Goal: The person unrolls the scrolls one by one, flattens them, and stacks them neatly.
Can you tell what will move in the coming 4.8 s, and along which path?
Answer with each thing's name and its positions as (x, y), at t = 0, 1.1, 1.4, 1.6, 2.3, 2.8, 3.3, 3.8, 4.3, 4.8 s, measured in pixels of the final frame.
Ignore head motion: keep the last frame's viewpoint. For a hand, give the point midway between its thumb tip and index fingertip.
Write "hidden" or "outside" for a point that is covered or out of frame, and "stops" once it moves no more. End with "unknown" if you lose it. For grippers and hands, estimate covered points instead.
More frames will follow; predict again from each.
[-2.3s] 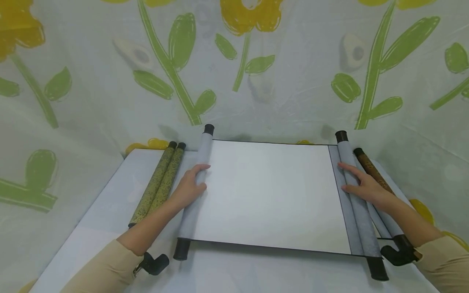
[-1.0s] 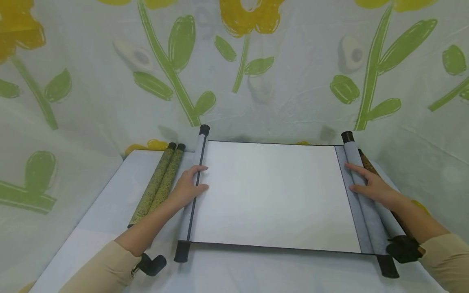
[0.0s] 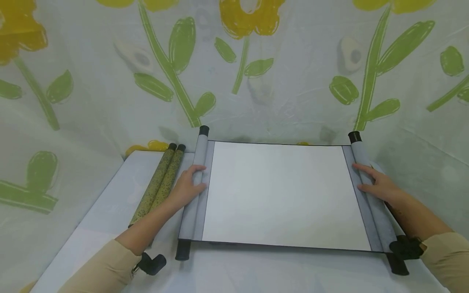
left hand: (202, 176) (213, 175) (214, 177) (214, 178) (207, 180) (202, 176) (193, 172) (179, 168) (160, 170) (156, 178)
right hand: (355, 175) (354, 173) (351, 177) (350, 179) (348, 182) (343, 174) (327, 171) (304, 168) (279, 167) (255, 166)

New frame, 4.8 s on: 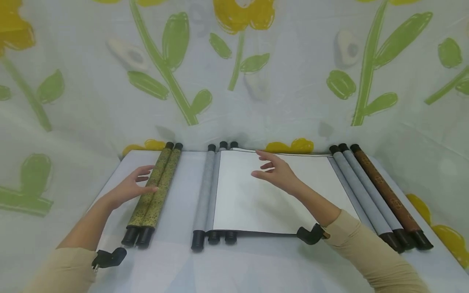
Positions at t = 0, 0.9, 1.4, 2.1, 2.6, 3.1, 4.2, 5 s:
green patterned scroll with white paper: (157, 185) (157, 185) (159, 184) (166, 185) (168, 181) (179, 180) (219, 177) (243, 178)
left hand: (153, 177) (159, 190) (163, 190) (168, 188) (169, 184) (180, 184) (220, 179) (242, 177)
right hand: (253, 164) (194, 175) (174, 181) (168, 182) (164, 174) (170, 171) (213, 166) unknown

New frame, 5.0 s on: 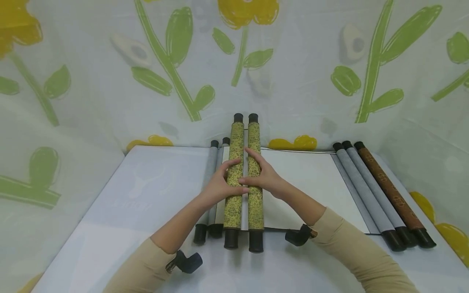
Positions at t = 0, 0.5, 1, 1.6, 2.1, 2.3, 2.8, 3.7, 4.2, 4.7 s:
green patterned scroll with white paper: (245, 174) (259, 176) (265, 179) (265, 177) (265, 178) (265, 179) (263, 182) (262, 182) (263, 182) (264, 186)
left hand: (244, 174) (258, 175) (259, 178) (260, 174) (254, 173) (256, 173) (243, 173) (237, 174) (236, 173) (232, 175)

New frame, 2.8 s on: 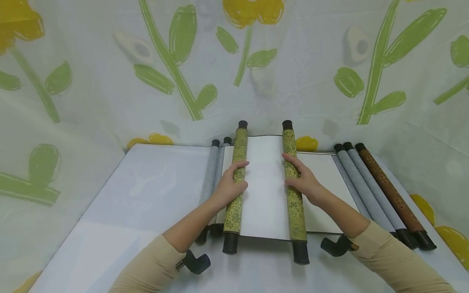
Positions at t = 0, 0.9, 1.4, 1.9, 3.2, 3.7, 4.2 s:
left hand: (245, 173) (239, 174) (238, 173) (234, 175) (230, 177) (219, 173) (220, 174)
right hand: (283, 168) (287, 166) (286, 166) (295, 168) (298, 170) (305, 168) (303, 168)

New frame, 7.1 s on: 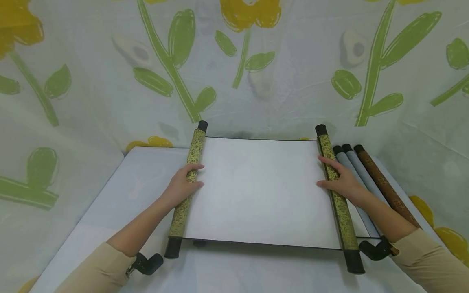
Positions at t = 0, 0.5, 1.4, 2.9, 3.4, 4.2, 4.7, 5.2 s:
left hand: (200, 175) (192, 176) (188, 175) (181, 173) (177, 171) (184, 173) (194, 175) unknown
right hand: (318, 170) (322, 171) (326, 171) (328, 169) (331, 171) (337, 170) (337, 172) unknown

